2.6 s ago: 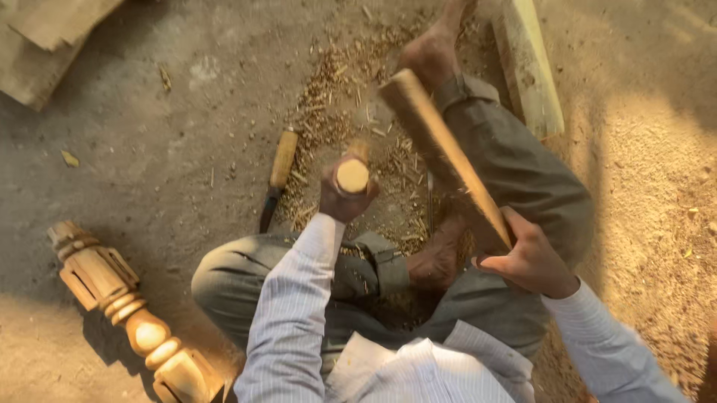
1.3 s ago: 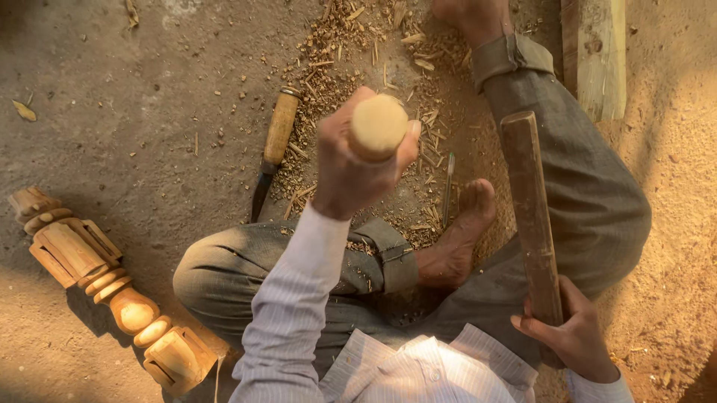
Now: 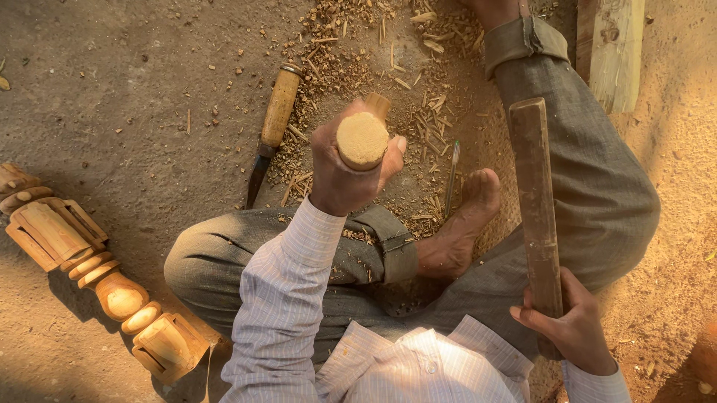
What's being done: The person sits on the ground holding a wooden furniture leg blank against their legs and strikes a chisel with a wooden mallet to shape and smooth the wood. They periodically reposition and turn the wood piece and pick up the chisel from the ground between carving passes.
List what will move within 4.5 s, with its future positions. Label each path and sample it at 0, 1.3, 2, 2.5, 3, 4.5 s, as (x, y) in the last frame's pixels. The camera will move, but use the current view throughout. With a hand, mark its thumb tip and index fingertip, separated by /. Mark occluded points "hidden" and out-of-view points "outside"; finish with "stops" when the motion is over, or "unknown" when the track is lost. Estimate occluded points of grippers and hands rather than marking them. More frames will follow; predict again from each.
rectangular wooden mallet: (538, 222) (455, 158) (443, 162) (498, 125) (477, 130) (446, 140)
chisel with thick round wooden handle: (361, 144) (383, 170) (371, 162) (345, 162) (349, 156) (344, 180)
left hand: (403, 143)/(383, 134) (419, 174)/(409, 123) (405, 163)/(390, 143) (386, 157)/(378, 157) (390, 157)/(380, 155) (383, 173)/(373, 169)
right hand: (517, 311)/(532, 288) (553, 269)/(559, 204) (538, 269)/(559, 198) (551, 281)/(577, 209) (530, 273)/(557, 206) (514, 267)/(525, 201)

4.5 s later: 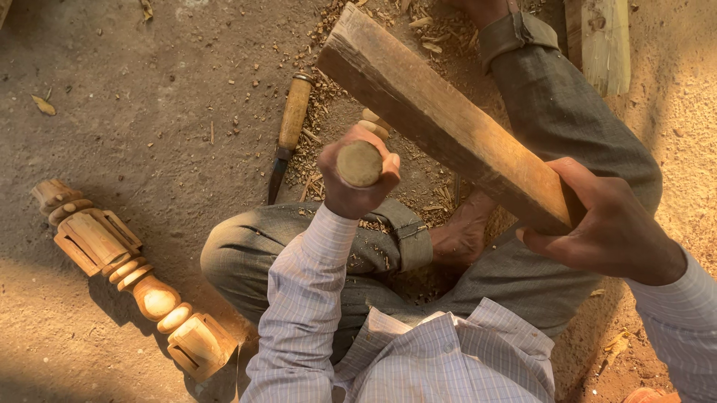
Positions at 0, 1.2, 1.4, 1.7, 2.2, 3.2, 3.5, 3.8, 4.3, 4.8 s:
rectangular wooden mallet: (450, 125) (403, 107) (406, 184) (440, 157) (435, 117) (462, 114) (463, 115) (459, 116) (502, 80) (449, 124)
chisel with thick round wooden handle: (358, 167) (366, 177) (360, 173) (350, 167) (360, 160) (360, 144) (367, 142) (372, 145) (379, 148) (388, 156)
left hand: (394, 158)/(385, 155) (406, 165)/(396, 153) (407, 166)/(391, 136) (401, 171)/(372, 122) (400, 153)/(366, 135) (396, 142)/(383, 136) (402, 142)/(387, 137) (404, 144)/(388, 138) (409, 153)/(395, 136) (416, 157)/(407, 143)
right hand: (524, 238)/(529, 175) (535, 250)/(545, 184) (528, 250)/(529, 189) (531, 248)/(540, 189) (537, 241)/(547, 172) (541, 235)/(547, 167) (537, 233)/(546, 166) (532, 231)/(540, 166) (543, 223)/(561, 168) (538, 223)/(550, 183)

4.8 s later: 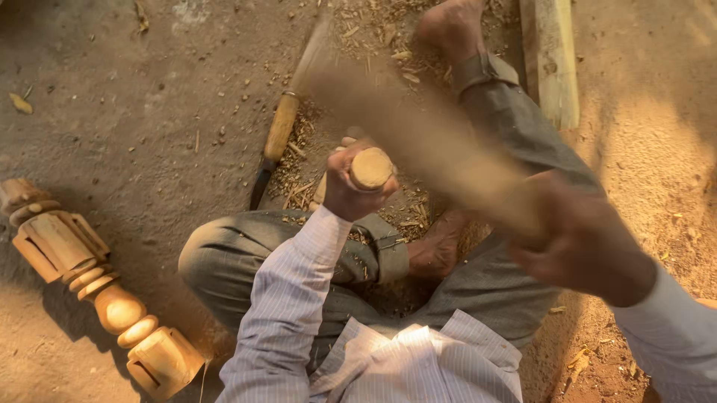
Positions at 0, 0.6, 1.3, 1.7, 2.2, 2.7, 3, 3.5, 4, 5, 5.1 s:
rectangular wooden mallet: (426, 146) (419, 171) (712, 189) (550, 71) (537, 70) (458, 139) (476, 158) (493, 184) (492, 186) (530, 94) (449, 155)
chisel with thick round wooden handle: (370, 171) (361, 179) (381, 157) (380, 154) (374, 155) (374, 155) (376, 153) (356, 137) (366, 139) (394, 149) (387, 158)
left hand: (395, 174)/(388, 160) (397, 182)/(380, 138) (405, 165)/(396, 153) (408, 163)/(398, 131) (401, 160)/(393, 143) (408, 166)/(394, 129) (403, 152)/(393, 137) (390, 142)/(377, 138) (394, 146)/(383, 141) (412, 167)/(404, 151) (413, 171)/(406, 149)
right hand: (504, 237)/(514, 201) (499, 244)/(505, 194) (548, 233)/(563, 190) (540, 245)/(564, 221) (522, 241)/(534, 199) (495, 238)/(509, 179) (504, 255)/(516, 210) (489, 272)/(505, 250) (487, 273)/(501, 247) (520, 236)/(536, 196) (519, 244)/(518, 198)

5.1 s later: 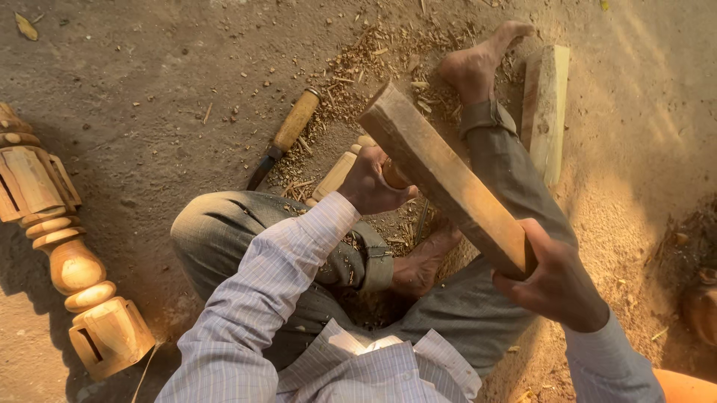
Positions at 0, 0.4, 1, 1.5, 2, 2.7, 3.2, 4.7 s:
rectangular wooden mallet: (450, 185) (562, 138) (515, 171) (512, 161) (513, 152) (416, 190) (533, 150) (446, 167)
chisel with thick round wooden handle: (394, 175) (389, 154) (395, 165) (380, 177) (366, 183) (363, 188) (362, 172) (378, 172)
left hand: (417, 192)/(414, 170) (409, 167)/(402, 154) (416, 181)/(405, 165) (403, 191)/(395, 181) (390, 190)/(385, 184) (394, 191)/(388, 175) (387, 179)/(378, 171) (401, 187)/(393, 168)
right hand: (500, 278)/(505, 236) (514, 277)/(534, 243) (490, 283)/(508, 253) (490, 285)/(512, 246) (495, 275)/(516, 233) (482, 282)/(493, 240) (511, 275)/(533, 231) (492, 270)/(503, 217)

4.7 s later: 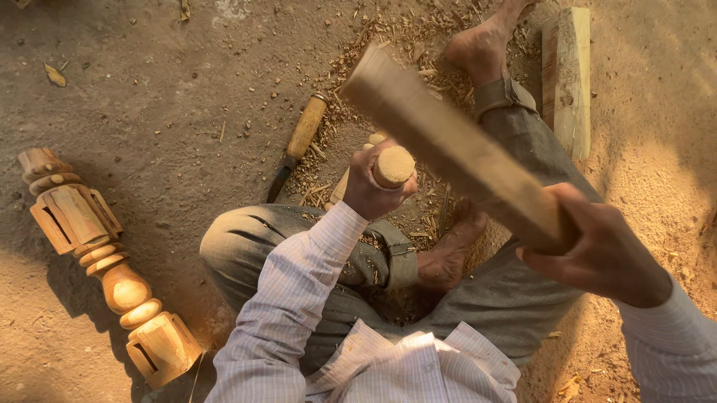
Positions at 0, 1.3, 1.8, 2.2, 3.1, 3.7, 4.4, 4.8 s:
rectangular wooden mallet: (462, 154) (451, 169) (447, 180) (562, 118) outside (492, 202) (504, 172) (481, 160)
chisel with thick round wooden handle: (392, 168) (395, 175) (393, 179) (400, 172) (397, 172) (384, 147) (399, 148) (407, 156)
left hand: (417, 180)/(407, 162) (420, 186)/(406, 170) (426, 184)/(417, 155) (424, 183)/(417, 167) (423, 187)/(415, 171) (413, 154)/(408, 143) (423, 162)/(415, 148) (432, 172)/(426, 147)
right hand: (521, 256)/(528, 200) (526, 258)/(525, 214) (519, 255)/(526, 219) (529, 232)/(554, 236) (547, 252)/(573, 221) (495, 287)/(509, 262) (500, 273)/(515, 239) (542, 259)/(553, 211)

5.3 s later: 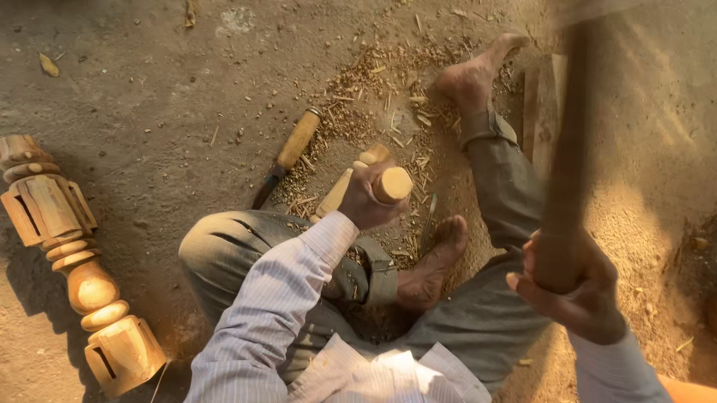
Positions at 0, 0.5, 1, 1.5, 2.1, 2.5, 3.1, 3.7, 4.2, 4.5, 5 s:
rectangular wooden mallet: (569, 151) (481, 220) (488, 271) (532, 307) (543, 315) (547, 314) (547, 312) (548, 312) (547, 311) stops
chisel with thick round wooden handle: (391, 186) (394, 160) (402, 147) (436, 189) (436, 228) (440, 243) (437, 243) (438, 243) (434, 236) (432, 239) (427, 236)
left hand: (411, 197)/(408, 176) (417, 173)/(411, 157) (405, 176)/(407, 132) (442, 223)/(451, 185) (420, 250)/(447, 232) (428, 268)/(454, 236) (422, 267)/(442, 242) (426, 267)/(444, 240) (417, 264)/(446, 236) (412, 262)/(445, 237) (411, 261)/(441, 237)
right hand: (509, 274)/(525, 247) (465, 311)/(481, 288) (463, 342)/(478, 327) (482, 378)/(501, 351) (486, 386)/(503, 360) (484, 393)/(503, 367) stops

